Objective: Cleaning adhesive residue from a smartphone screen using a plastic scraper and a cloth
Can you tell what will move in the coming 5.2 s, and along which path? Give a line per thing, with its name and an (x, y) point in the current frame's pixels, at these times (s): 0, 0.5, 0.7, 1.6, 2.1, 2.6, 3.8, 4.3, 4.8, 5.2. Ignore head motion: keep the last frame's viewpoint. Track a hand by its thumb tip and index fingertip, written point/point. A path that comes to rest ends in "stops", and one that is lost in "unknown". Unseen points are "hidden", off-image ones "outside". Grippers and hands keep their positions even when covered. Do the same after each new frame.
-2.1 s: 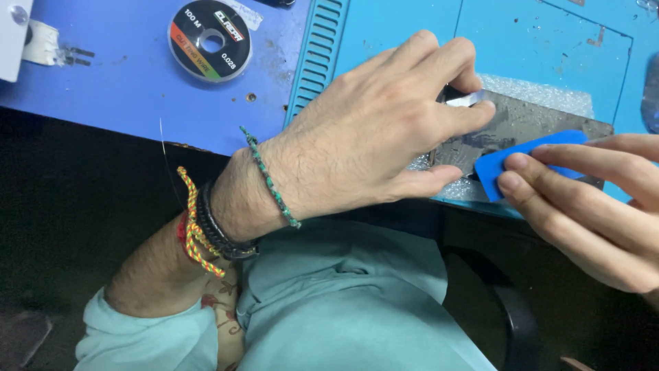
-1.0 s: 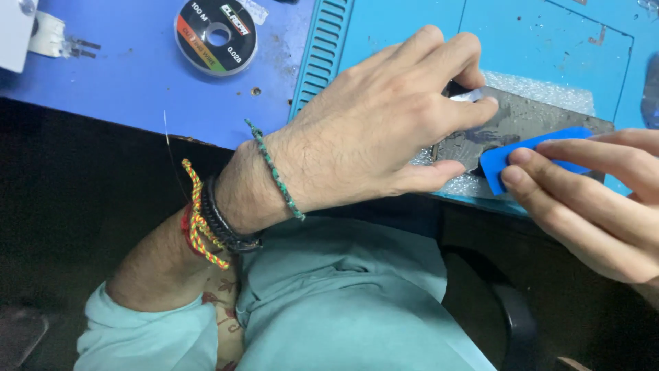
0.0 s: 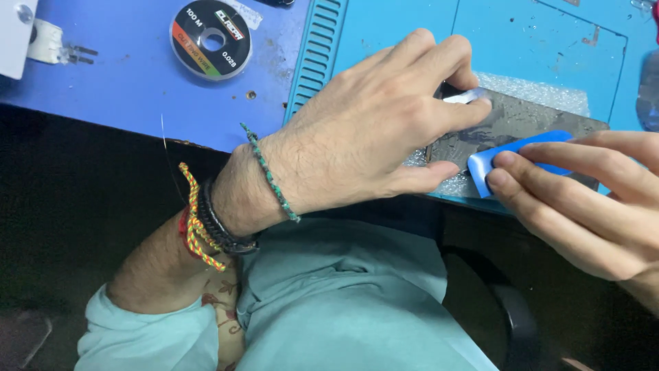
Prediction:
blue plastic scraper card: (518, 159) (521, 158) (518, 158) (522, 159) (528, 163) (536, 157) (526, 166) (523, 165) (520, 169) (516, 169)
right hand: (517, 194)/(495, 174) (528, 197)/(496, 173) (529, 199)/(494, 174) (531, 199)/(497, 173) (531, 237)/(504, 176) (532, 311)/(503, 175) (535, 211)/(500, 183) (530, 206)/(498, 182) (529, 215)/(493, 186) (518, 209)/(492, 184)

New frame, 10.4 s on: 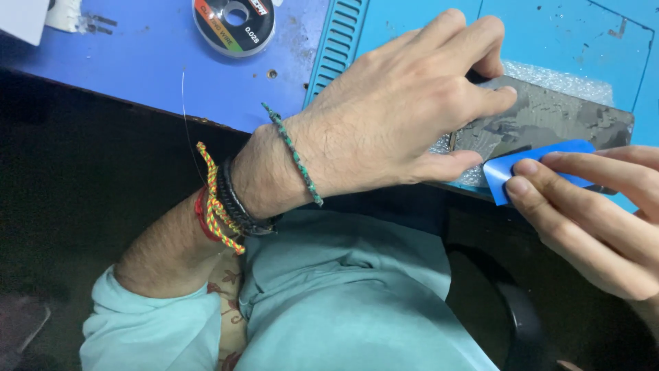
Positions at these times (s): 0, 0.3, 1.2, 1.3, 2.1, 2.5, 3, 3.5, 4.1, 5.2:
blue plastic scraper card: (537, 168) (531, 164) (569, 201) (572, 204) hidden hidden hidden hidden (626, 186) (568, 176)
left hand: (481, 162)/(480, 108) (479, 162)/(482, 110) (484, 162)/(484, 110) (486, 163)/(493, 104) (493, 171)/(549, 113) (495, 157)/(557, 93) (494, 158)/(556, 93) (507, 155)/(563, 92) (485, 141)/(531, 81) (482, 142)/(510, 94)
right hand: (541, 210)/(509, 183) (528, 196)/(504, 178) (540, 182)/(554, 162) (528, 171)/(538, 162) (565, 182)/(541, 171) (590, 178)/(563, 162) (597, 182)/(567, 163) (605, 179)/(574, 159) (560, 173)/(536, 155) (518, 166)/(502, 140)

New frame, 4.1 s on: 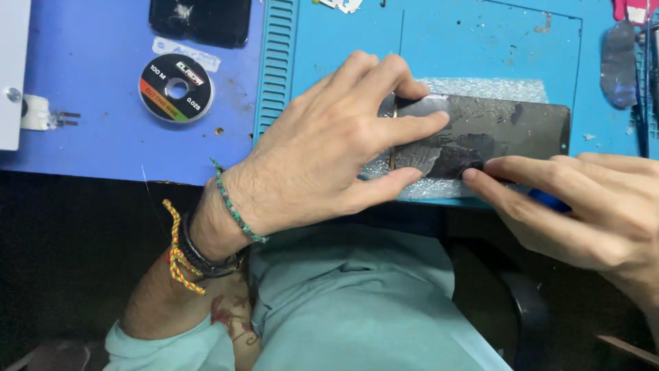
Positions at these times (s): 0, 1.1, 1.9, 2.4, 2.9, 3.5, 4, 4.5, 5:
blue plastic scraper card: (549, 200) (498, 195) (495, 196) (493, 197) (499, 192) (506, 187) (507, 194) (508, 202) (524, 191)
left hand: (416, 171)/(442, 115) (412, 174)/(424, 130) (414, 177)/(415, 135) (415, 177)/(418, 134) (412, 180)/(413, 136) (415, 181)/(418, 132) (418, 181)/(420, 132) (416, 176)/(415, 135) (415, 180)/(415, 136)
right hand: (493, 191)/(466, 178) (456, 187)/(436, 166) (433, 189)/(447, 170) (427, 185)/(457, 179) (435, 178)/(445, 172) (468, 180)/(463, 161) (469, 190)/(437, 164) (432, 174)/(465, 182) (432, 175)/(467, 166)

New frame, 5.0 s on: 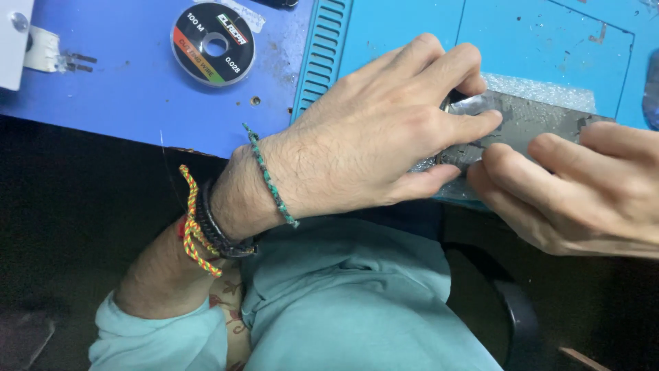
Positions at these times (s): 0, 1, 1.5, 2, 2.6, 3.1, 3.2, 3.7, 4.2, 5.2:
blue plastic scraper card: (569, 195) (586, 180) (645, 195) outside outside outside outside (636, 196) (558, 163) (552, 175)
left hand: (458, 174)/(471, 126) (454, 174)/(477, 120) (454, 163)/(497, 103) (454, 169)/(511, 112) (455, 168)/(509, 113) (455, 168)/(507, 109) (455, 168)/(510, 108) (455, 161)/(499, 106) (460, 154)/(488, 117) (475, 173)/(487, 140)
right hand: (473, 171)/(510, 164) (540, 175)/(543, 157) unknown

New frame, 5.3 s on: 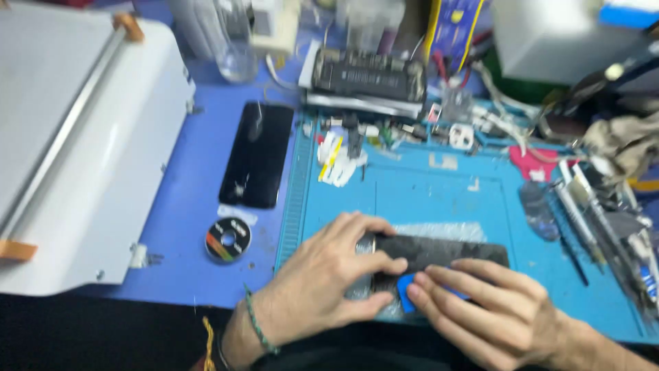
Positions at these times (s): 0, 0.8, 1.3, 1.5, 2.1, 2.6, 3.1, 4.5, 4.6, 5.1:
blue plastic scraper card: (427, 292) (443, 274) (442, 272) (437, 272) (442, 264) (439, 266) (443, 268) stops
left hand: (391, 294)/(398, 268) (394, 279)/(404, 252) stops
right hand: (434, 309)/(414, 292) (443, 293)/(424, 275) (445, 295)/(426, 277) (439, 296)/(421, 276) (440, 283)/(426, 270) (431, 282)/(421, 272) (439, 287)/(426, 272) stops

